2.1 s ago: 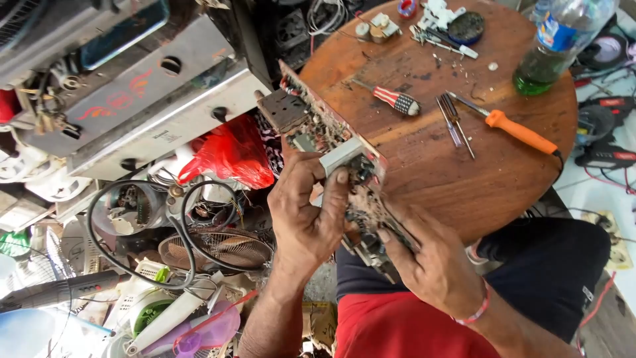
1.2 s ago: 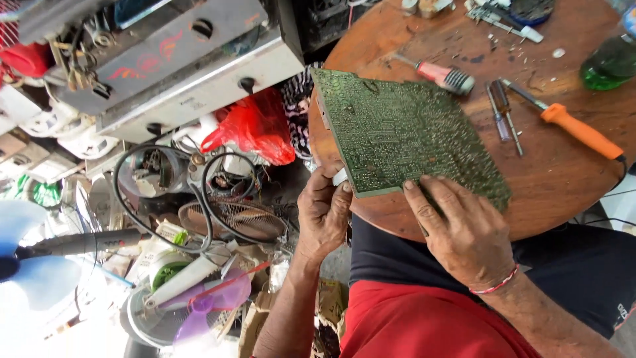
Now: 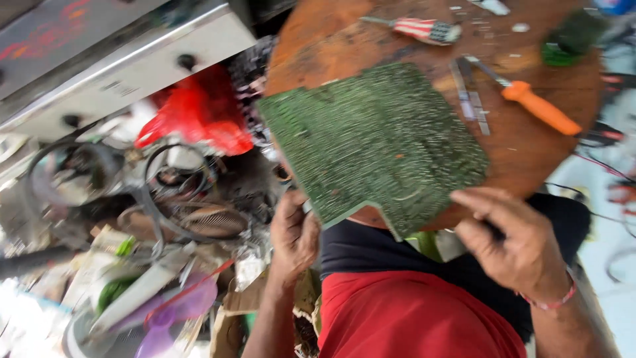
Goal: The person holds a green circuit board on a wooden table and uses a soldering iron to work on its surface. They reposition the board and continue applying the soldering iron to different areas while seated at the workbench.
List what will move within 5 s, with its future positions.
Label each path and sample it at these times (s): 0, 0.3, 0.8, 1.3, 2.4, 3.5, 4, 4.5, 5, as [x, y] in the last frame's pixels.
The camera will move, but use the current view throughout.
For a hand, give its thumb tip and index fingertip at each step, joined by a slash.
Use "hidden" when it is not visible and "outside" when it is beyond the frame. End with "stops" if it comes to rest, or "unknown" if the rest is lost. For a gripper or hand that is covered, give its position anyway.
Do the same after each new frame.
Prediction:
orange-handled soldering iron: [521, 93] [521, 93] [531, 90] [587, 167] [439, 276] [425, 273] [415, 285] [410, 287] [418, 284]
left hand: [313, 211]/[318, 197] [319, 219]/[316, 204] [317, 220]/[316, 213] [322, 213]/[318, 210] [323, 195]/[331, 200] [322, 192]/[336, 201] stops
right hand: [465, 222]/[457, 196] [575, 147]/[575, 141] [535, 123]/[519, 105] [584, 178]/[565, 188] [462, 315]/[460, 280] [447, 308]/[444, 277] [433, 323]/[426, 296] [430, 317]/[420, 296] [437, 322]/[431, 295]

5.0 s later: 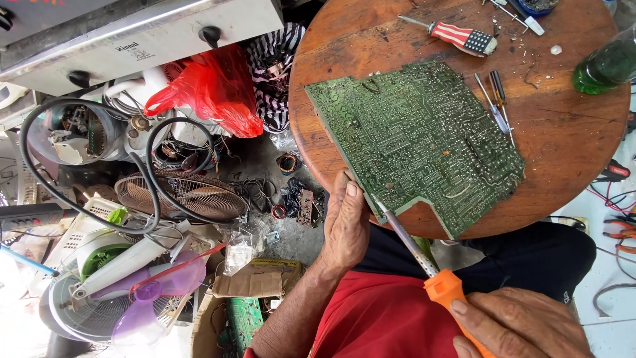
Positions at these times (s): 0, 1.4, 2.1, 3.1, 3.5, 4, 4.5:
orange-handled soldering iron: [445, 289] [462, 266] [446, 282] [441, 291] [454, 290] [443, 287] [435, 276]
left hand: [354, 185]/[365, 192] [326, 193]/[367, 183] [368, 219]/[370, 185] [377, 205]/[372, 194] [374, 204]/[372, 195] [369, 199]/[369, 196] [355, 184]/[356, 181]
right hand: [456, 331]/[456, 302] [500, 304]/[489, 264] [460, 318]/[464, 291] [445, 328]/[453, 304] [463, 331]/[468, 301] [449, 322]/[452, 299] [448, 312]/[441, 291]

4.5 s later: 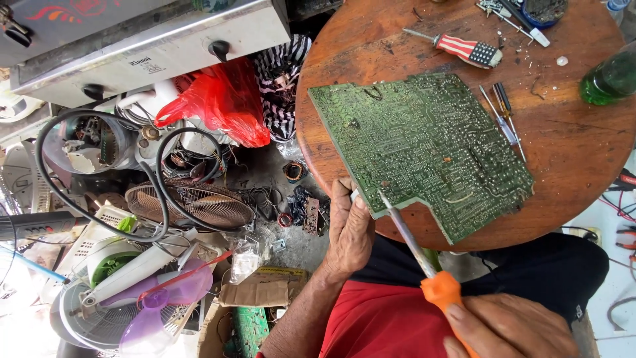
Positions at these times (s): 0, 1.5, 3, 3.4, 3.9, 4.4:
green circuit board: [421, 152] [447, 86] [461, 85] [484, 83] [535, 75] [619, 57]
orange-handled soldering iron: [442, 290] [472, 128] [472, 139] [485, 149] [480, 171] [470, 185]
left hand: [362, 197]/[362, 195] outside/[388, 25] outside/[402, 28] [422, 36]/[428, 8] [488, 22]/[477, 10] outside
right hand: [456, 328]/[449, 306] [474, 171]/[497, 140] [466, 178]/[496, 149] [475, 191]/[512, 158] [464, 213]/[509, 175] [489, 207]/[478, 181]

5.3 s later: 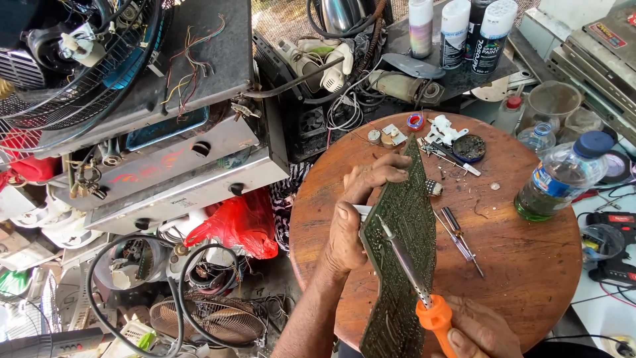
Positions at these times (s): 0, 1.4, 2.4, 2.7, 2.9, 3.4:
green circuit board: [402, 254] [404, 249] [407, 255] [410, 260] [411, 260] [422, 264]
orange-handled soldering iron: [435, 314] [423, 307] [437, 323] [435, 324] [435, 323] [463, 343]
left hand: [343, 207]/[406, 182] [344, 205]/[377, 172] [347, 221]/[378, 180] [351, 223]/[382, 182] [352, 224]/[380, 182] [364, 229]/[389, 186]
right hand: [458, 331]/[450, 304] [416, 339]/[438, 319] [452, 337]/[432, 313] [457, 337]/[447, 316] [458, 338]/[447, 316] [459, 322]/[464, 333]

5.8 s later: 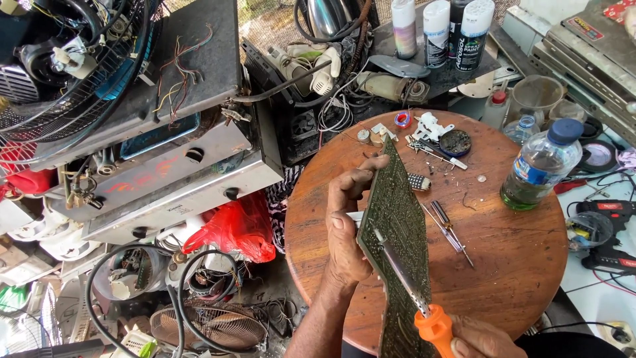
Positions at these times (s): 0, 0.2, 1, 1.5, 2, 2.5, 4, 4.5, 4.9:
green circuit board: [399, 252] [393, 252] [386, 251] [384, 257] [380, 257] [359, 259] [350, 268] [351, 238] [333, 251]
orange-handled soldering iron: [434, 324] [428, 321] [412, 301] [416, 307] [415, 310] [416, 311] [459, 345] [467, 350] [468, 357]
left hand: [334, 217]/[370, 179] [333, 217]/[366, 180] [320, 212]/[360, 182] [317, 216]/[363, 187] [312, 218]/[355, 189] [299, 225]/[335, 208] [338, 242]/[363, 180] [376, 191]/[381, 148] [342, 200]/[340, 188]
right hand: [440, 303]/[443, 295] [452, 335]/[444, 311] [433, 326]/[427, 322] [420, 347]/[432, 325] [419, 348]/[431, 329] [434, 330]/[411, 307] outside outside/[467, 352] outside

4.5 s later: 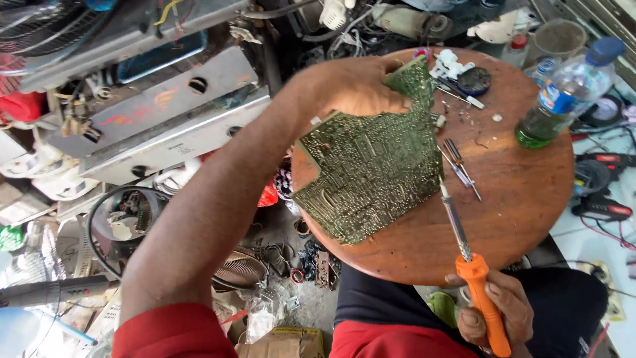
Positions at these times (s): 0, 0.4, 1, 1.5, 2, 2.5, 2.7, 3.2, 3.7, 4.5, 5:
green circuit board: [376, 159] [358, 170] [300, 162] [322, 159] [342, 161] [315, 178] [317, 184] [330, 180] [329, 183] [324, 180] [323, 176]
orange-handled soldering iron: [473, 271] [477, 274] [451, 265] [441, 270] [423, 264] [428, 266] [425, 269] [437, 260] [430, 263] [425, 273] [427, 268]
left hand: [410, 106]/[415, 64] [374, 114]/[369, 106] [257, 195]/[237, 174] [303, 218]/[267, 212] [345, 217]/[308, 194] [319, 250]/[318, 250] [318, 254]/[323, 259] [340, 247]/[336, 267] [339, 255]/[339, 265] [307, 253]/[308, 252] [291, 243]/[295, 237]
right hand: [493, 289]/[473, 272] [492, 297]/[484, 278] [456, 301]/[465, 276] [446, 304]/[456, 280] [431, 288]/[433, 269] [434, 295]/[440, 273] [432, 296]/[437, 274] [440, 287]/[446, 266] [434, 290]/[441, 269] [433, 301]/[438, 279] [435, 294]/[443, 274]

